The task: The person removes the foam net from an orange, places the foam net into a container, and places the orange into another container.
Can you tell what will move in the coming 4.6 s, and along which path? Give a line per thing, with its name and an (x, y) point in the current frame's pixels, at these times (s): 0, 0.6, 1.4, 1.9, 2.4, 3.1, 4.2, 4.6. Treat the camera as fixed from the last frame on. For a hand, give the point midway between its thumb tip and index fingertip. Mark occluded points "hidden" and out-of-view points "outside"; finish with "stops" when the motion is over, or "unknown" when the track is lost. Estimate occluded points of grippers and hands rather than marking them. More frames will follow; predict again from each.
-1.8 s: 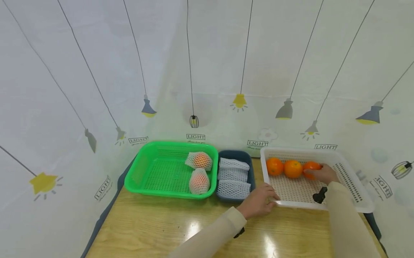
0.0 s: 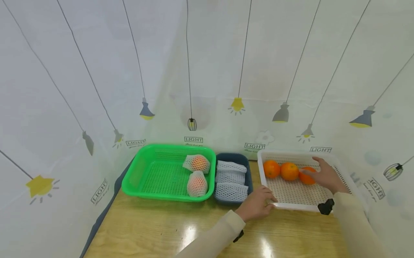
orange: (197, 186) (197, 186) (197, 186) (197, 186) (197, 186) (199, 186) (202, 172) (213, 175)
white foam net: (197, 184) (197, 184) (197, 184) (197, 184) (198, 186) (199, 187) (203, 173) (213, 177)
left hand: (273, 200) (274, 198) (244, 175) (219, 165) (207, 180) (206, 185) (208, 169) (218, 173)
right hand: (303, 161) (291, 167) (270, 189) (266, 199) stops

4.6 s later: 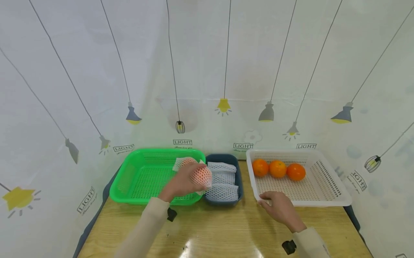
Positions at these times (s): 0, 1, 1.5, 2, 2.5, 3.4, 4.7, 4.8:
orange: (202, 176) (219, 202) (224, 213) (226, 223) (226, 219) (223, 222) stops
white foam net: (202, 178) (219, 200) (224, 211) (227, 221) (225, 218) (223, 222) stops
left hand: (208, 174) (223, 200) (227, 211) (229, 220) (221, 209) (223, 215) stops
right hand: (256, 197) (239, 194) (231, 200) (228, 211) (228, 210) (226, 215) stops

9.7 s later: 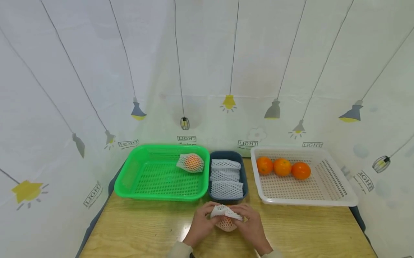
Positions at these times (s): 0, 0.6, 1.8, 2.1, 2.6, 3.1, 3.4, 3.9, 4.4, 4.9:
orange: (226, 219) (227, 220) (230, 219) (231, 219) (230, 219) (230, 219) (231, 219) (244, 209) (268, 186) (293, 169)
white foam net: (226, 216) (224, 216) (225, 167) (229, 160) (232, 161) (234, 177) (229, 184) (225, 180) stops
left hand: (225, 209) (222, 206) (221, 164) (226, 157) (227, 155) (230, 181) (233, 179) (234, 172) (250, 185) (266, 196)
right hand: (228, 209) (228, 213) (229, 214) (229, 214) (229, 214) (229, 213) (230, 213) (242, 203) (266, 182) (290, 166)

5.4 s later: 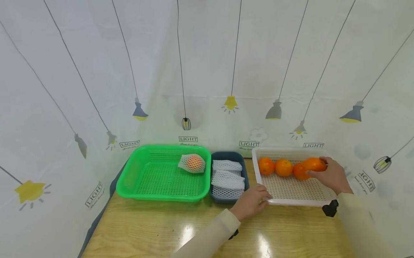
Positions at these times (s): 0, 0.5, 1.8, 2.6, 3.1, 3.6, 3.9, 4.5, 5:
orange: (314, 166) (319, 174) (315, 181) (318, 184) stops
left hand: (268, 197) (268, 196) (267, 197) (267, 197) (268, 197) (267, 195) (257, 188) (229, 167) (209, 156)
right hand: (308, 163) (315, 171) (309, 177) (307, 168) (301, 165) (283, 167) (276, 172) (261, 190) (261, 195)

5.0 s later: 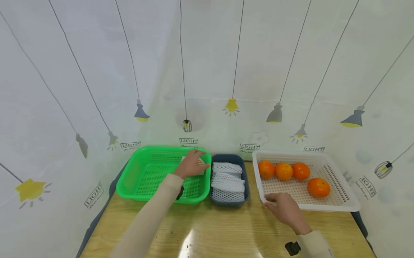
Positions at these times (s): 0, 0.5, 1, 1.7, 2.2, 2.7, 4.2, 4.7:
orange in white foam net: (196, 166) (196, 166) (196, 166) (194, 162) (198, 157) (207, 159) (233, 202) (232, 213)
left hand: (209, 158) (203, 162) (199, 162) (197, 159) (201, 154) (208, 156) (228, 195) (227, 206)
right hand: (261, 198) (261, 198) (262, 198) (262, 198) (262, 198) (261, 198) (240, 196) (234, 207)

